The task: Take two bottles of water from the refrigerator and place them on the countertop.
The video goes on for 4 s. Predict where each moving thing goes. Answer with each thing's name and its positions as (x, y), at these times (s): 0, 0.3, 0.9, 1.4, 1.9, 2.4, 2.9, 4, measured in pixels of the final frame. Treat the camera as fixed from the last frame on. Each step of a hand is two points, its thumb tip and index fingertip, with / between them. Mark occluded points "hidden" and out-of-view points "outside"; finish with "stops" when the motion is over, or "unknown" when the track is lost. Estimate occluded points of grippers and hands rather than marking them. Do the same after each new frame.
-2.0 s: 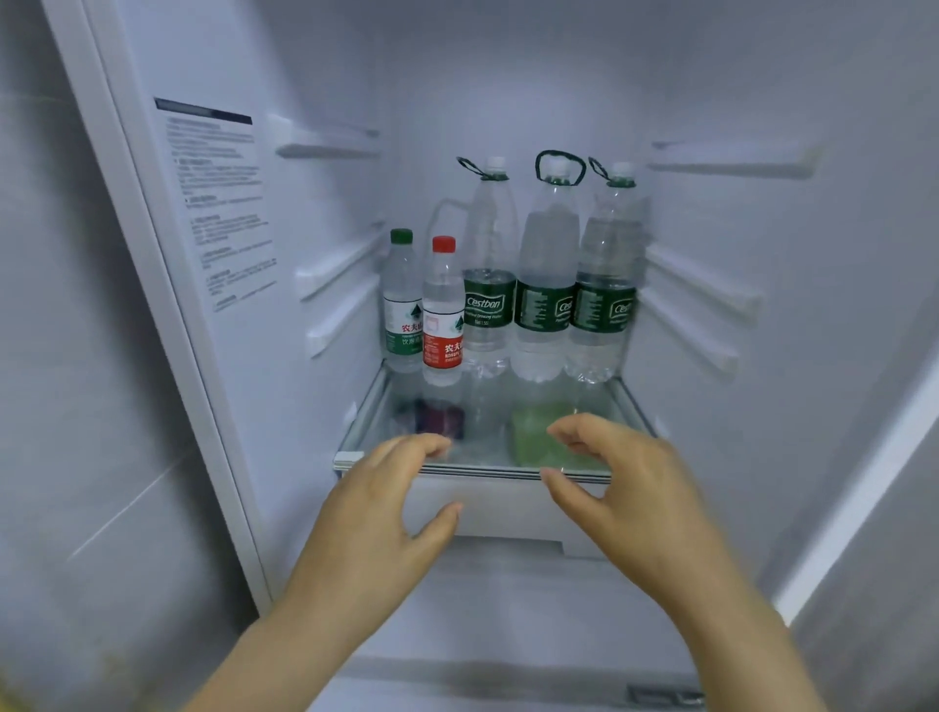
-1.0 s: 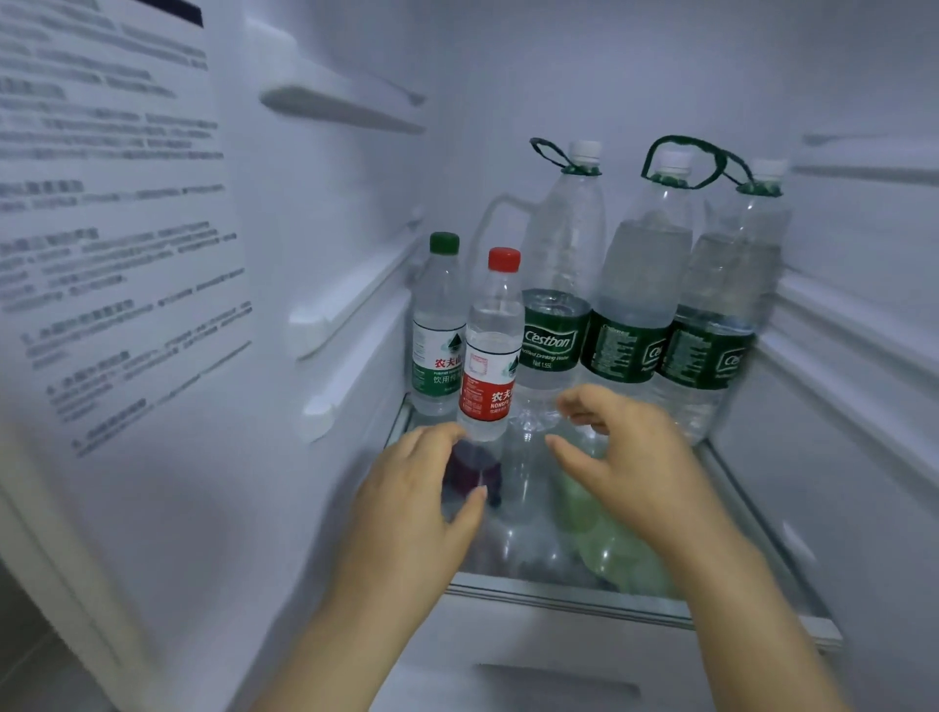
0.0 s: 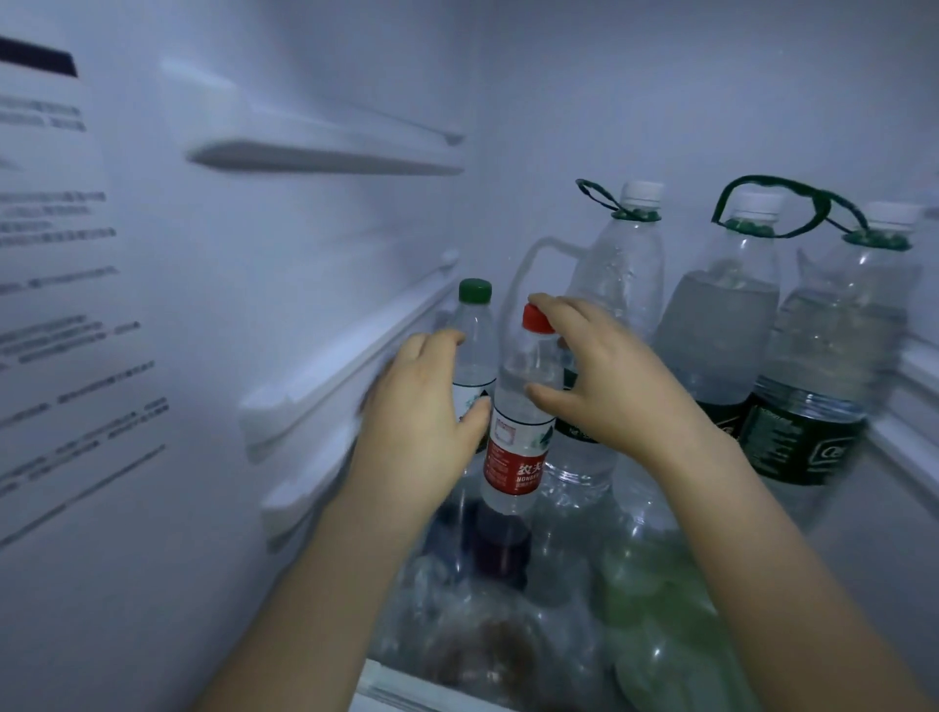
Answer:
small green-capped water bottle: (471, 367) (471, 367) (471, 387) (469, 395) (470, 397) (477, 436) (533, 521) hidden
small red-capped water bottle: (522, 411) (529, 413) (542, 420) (546, 425) (555, 431) (591, 465) (692, 584) hidden
left hand: (486, 388)/(466, 320) (481, 355)/(463, 285) (498, 351)/(479, 265) (499, 382)/(470, 322) (499, 411)/(474, 337) (519, 451)/(474, 378) (588, 564)/(547, 445) unknown
right hand: (522, 379)/(529, 283) (535, 393)/(544, 288) (546, 404)/(565, 305) (542, 425)/(570, 350) (543, 445)/(565, 375) (558, 460)/(583, 392) (643, 583)/(687, 507) unknown

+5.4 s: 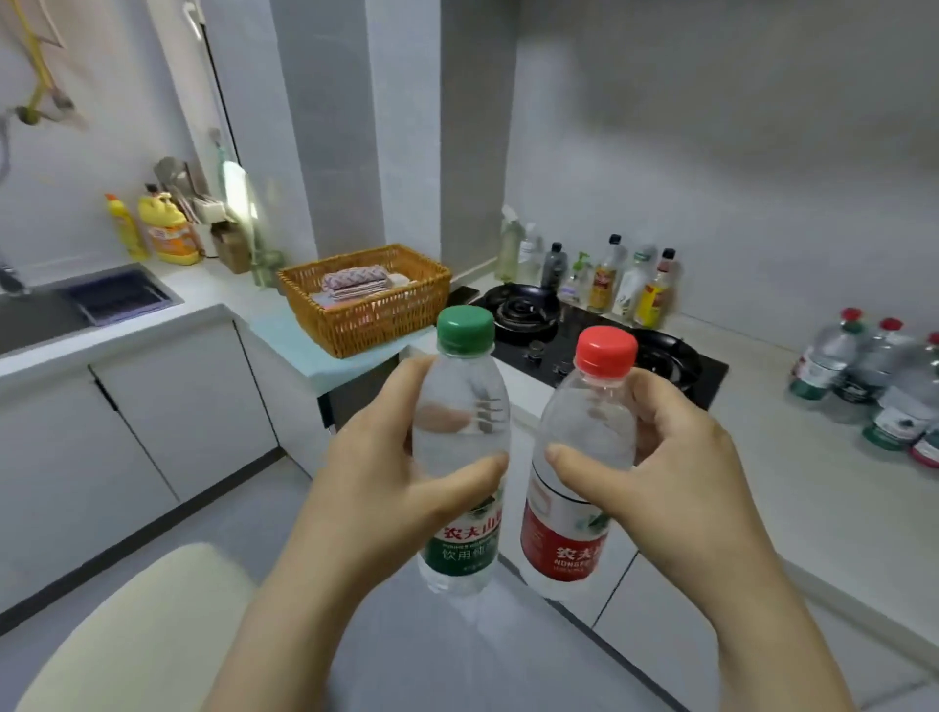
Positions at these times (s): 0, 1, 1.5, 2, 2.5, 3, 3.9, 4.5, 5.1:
small green-capped water bottle: (462, 452) (887, 388) (852, 339) (823, 326) (829, 342) (822, 355) (812, 358) (817, 353) (830, 351)
small red-capped water bottle: (580, 467) outside (927, 362) (890, 354) (890, 363) (879, 370) stops
left hand: (512, 469)/(479, 373) (915, 417)/(885, 357) (871, 360)/(862, 318) (837, 345)/(830, 318) (838, 359)/(835, 334) (829, 370)/(824, 348) (818, 370)/(809, 351) (824, 365)/(816, 347) (841, 364)/(832, 345)
right hand: (544, 457)/(574, 389) outside (899, 367)/(917, 344) (871, 358)/(888, 343) (873, 370)/(893, 354) (869, 374)/(884, 362) (874, 366)/(865, 349) (877, 367)/(870, 354) (884, 366)/(874, 353)

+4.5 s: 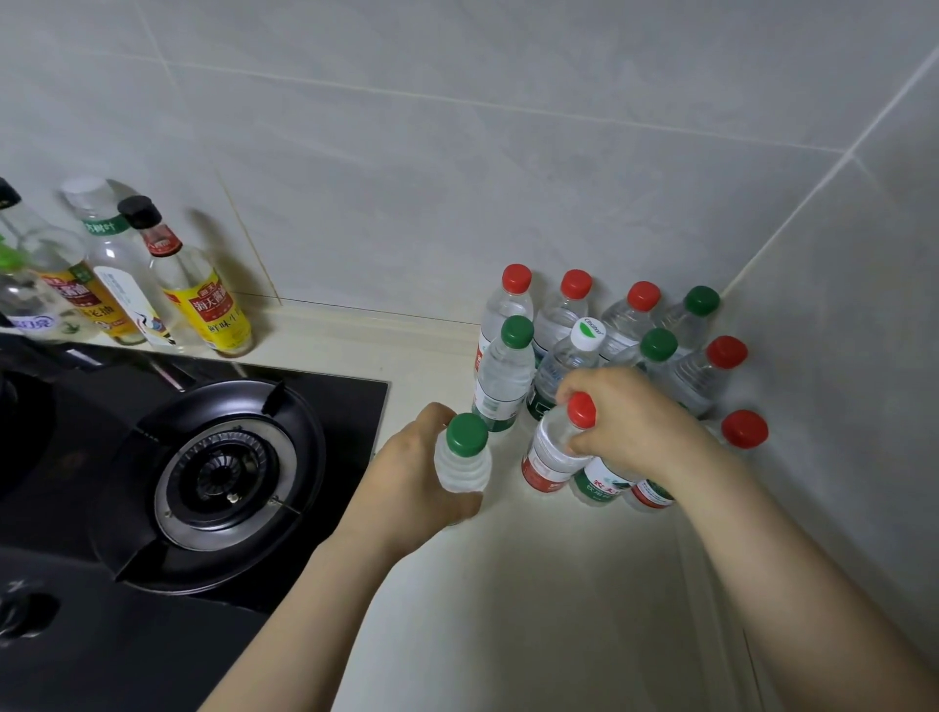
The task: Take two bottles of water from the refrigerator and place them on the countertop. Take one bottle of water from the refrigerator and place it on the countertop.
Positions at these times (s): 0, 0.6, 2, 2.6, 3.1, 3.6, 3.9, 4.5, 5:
small green-capped water bottle: (461, 464) (486, 437) (506, 418) (493, 438) (493, 438) (493, 438) hidden hidden hidden
small red-capped water bottle: (558, 443) (562, 440) (565, 436) (555, 466) (555, 466) (555, 466) hidden hidden hidden
left hand: (478, 488)/(459, 440) (509, 459)/(489, 411) (526, 443)/(508, 388) (489, 451)/(455, 366) (160, 632)/(117, 492) unknown
right hand: (568, 439)/(555, 401) (579, 426)/(561, 390) (577, 422)/(561, 388) (579, 427)/(571, 365) (339, 552)/(311, 461) unknown

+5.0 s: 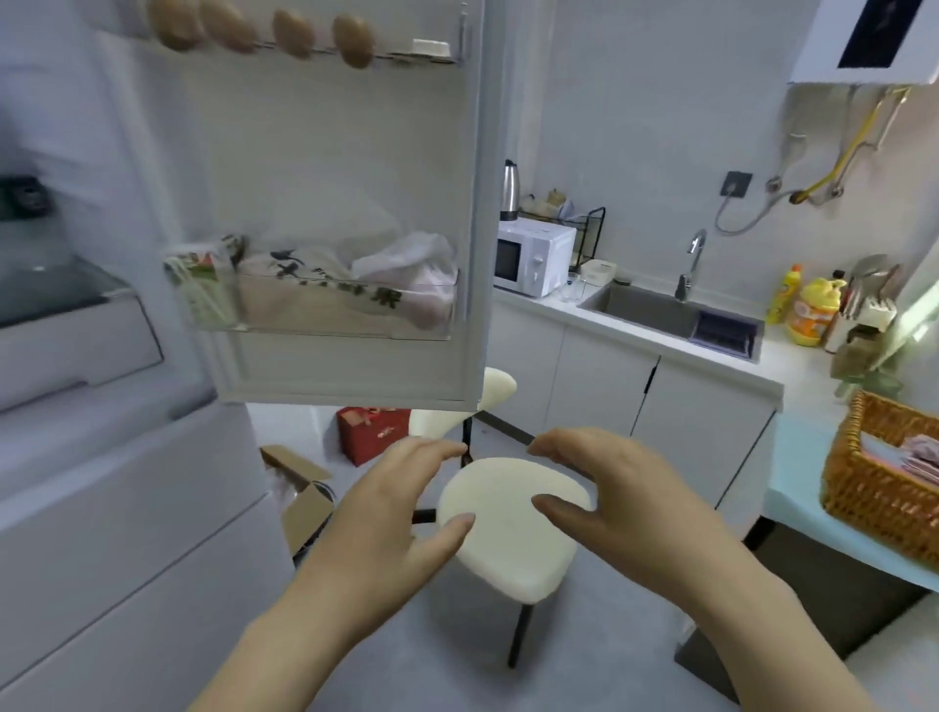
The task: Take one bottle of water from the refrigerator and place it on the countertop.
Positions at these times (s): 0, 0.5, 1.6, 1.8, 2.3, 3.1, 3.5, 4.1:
left hand: (480, 513)/(482, 446) (255, 405)/(250, 354) outside outside outside outside outside outside
right hand: (532, 489)/(516, 441) (305, 385)/(292, 355) outside outside outside outside outside outside

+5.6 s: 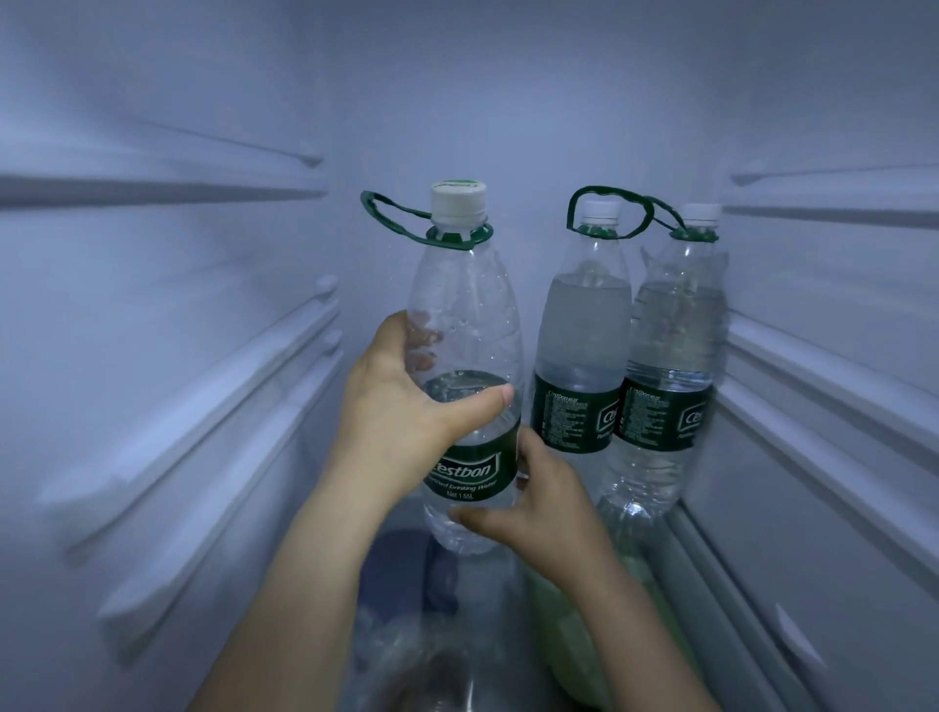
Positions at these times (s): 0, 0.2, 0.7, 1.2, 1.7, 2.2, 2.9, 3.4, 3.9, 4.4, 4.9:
large water bottle with green handle: (465, 374) (470, 384) (525, 452) outside hidden hidden hidden hidden hidden hidden hidden
left hand: (514, 389)/(447, 322) (533, 406)/(454, 327) (671, 552)/(488, 354) unknown
right hand: (448, 519)/(478, 435) (455, 562)/(485, 463) outside/(541, 590) unknown

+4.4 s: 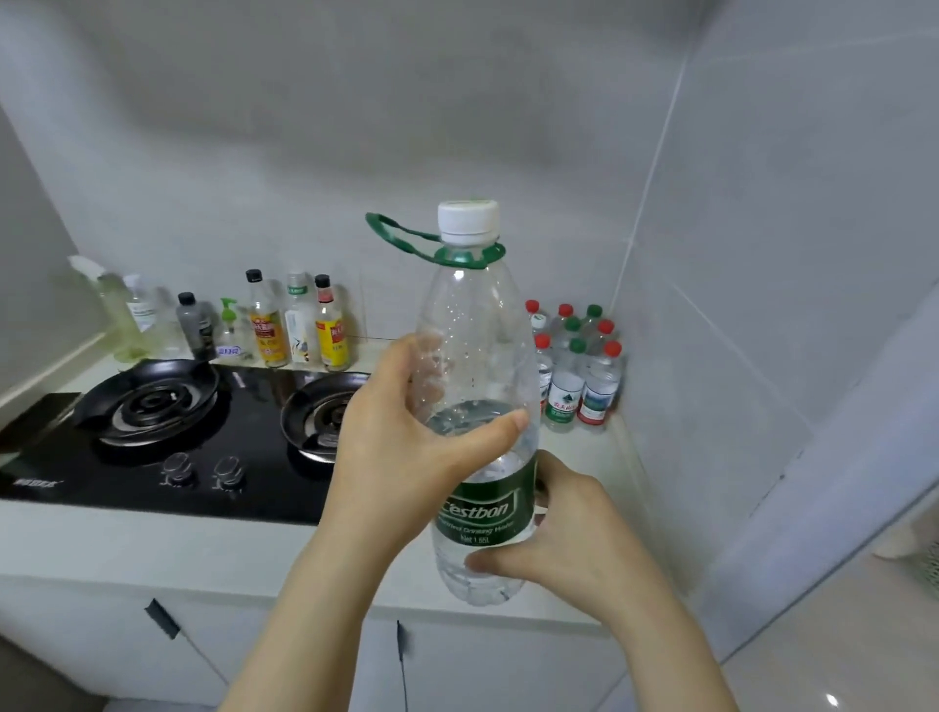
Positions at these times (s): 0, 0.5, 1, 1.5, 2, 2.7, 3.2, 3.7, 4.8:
large water bottle with green handle: (477, 407) (564, 382) (568, 364) (585, 370) (591, 375) (603, 374) (607, 376) (621, 385) (614, 375)
left hand: (530, 423)/(467, 335) (602, 388)/(564, 339) (587, 374)/(570, 333) (598, 384)/(583, 355) (602, 388)/(590, 356) (616, 386)/(606, 361) (617, 389)/(606, 361) (625, 396)/(618, 368) (547, 398)/(550, 370)
right hand: (468, 568)/(500, 481) (554, 498)/(575, 448) (546, 444)/(573, 414) (567, 431)/(588, 420) (574, 429)/(593, 412) (589, 419)/(606, 404) (588, 422)/(609, 398) (598, 412)/(616, 415) (589, 422)/(594, 402)

